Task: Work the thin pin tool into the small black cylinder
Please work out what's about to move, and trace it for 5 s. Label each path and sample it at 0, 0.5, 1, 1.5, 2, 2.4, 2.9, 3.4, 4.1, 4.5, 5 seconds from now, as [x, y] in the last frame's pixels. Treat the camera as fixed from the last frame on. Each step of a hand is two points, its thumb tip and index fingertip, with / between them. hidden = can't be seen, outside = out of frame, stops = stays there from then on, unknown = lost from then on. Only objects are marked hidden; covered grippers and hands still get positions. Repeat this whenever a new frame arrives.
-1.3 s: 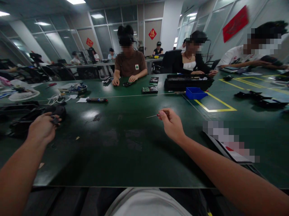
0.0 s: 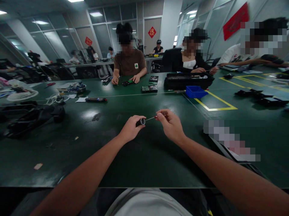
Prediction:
right hand: [158, 114]/[156, 115] [156, 114]/[157, 116] [157, 115]/[154, 118] [158, 114]/[157, 113] [164, 108]/[161, 112] [160, 110]/[158, 113] [157, 113]/[156, 117] [157, 115]/[153, 117] [161, 109]/[159, 114] [160, 110]/[158, 113] [157, 112]/[157, 116]

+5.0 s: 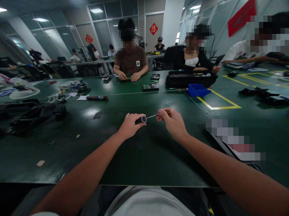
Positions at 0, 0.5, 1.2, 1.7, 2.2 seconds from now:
thin red-handled pin tool: [155, 116] [153, 118] [155, 115] [157, 111] [159, 107]
right hand: [159, 110]/[158, 114] [158, 113]/[155, 117] [162, 108]/[160, 113] [165, 106]/[162, 108] [167, 106]/[163, 105]

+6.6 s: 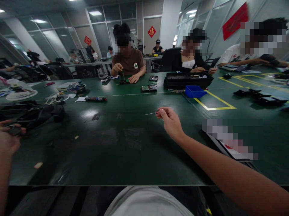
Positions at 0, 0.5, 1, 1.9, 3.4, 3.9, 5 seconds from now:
thin red-handled pin tool: [154, 113] [153, 117] [155, 122] [153, 116] [152, 119] [153, 118] [154, 116]
small black cylinder with silver rim: hidden [98, 114] [139, 118] [140, 120] stops
right hand: [161, 109]/[157, 110] [158, 110]/[156, 114] [160, 110]/[158, 116] [158, 110]/[156, 114] [157, 113]/[153, 116] [157, 114]/[155, 114] [158, 109]/[157, 114]

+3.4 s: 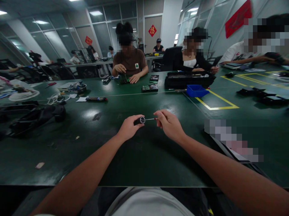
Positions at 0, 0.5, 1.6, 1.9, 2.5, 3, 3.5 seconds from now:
thin red-handled pin tool: [153, 119] [154, 118] [154, 116] [155, 116] [156, 117] [156, 114] [156, 114]
small black cylinder with silver rim: [141, 121] [141, 120] [142, 121] [142, 122] [142, 120] [137, 116] [142, 126]
left hand: [143, 125]/[145, 117] [143, 124]/[145, 116] [144, 125]/[146, 117] [144, 125]/[147, 118] [144, 124]/[147, 117] [140, 120]/[140, 113] [146, 127]/[147, 127]
right hand: [157, 113]/[154, 116] [158, 114]/[156, 114] [159, 109]/[158, 114] [161, 109]/[159, 113] [163, 108]/[161, 114] [165, 106]/[162, 110] [165, 106]/[162, 110]

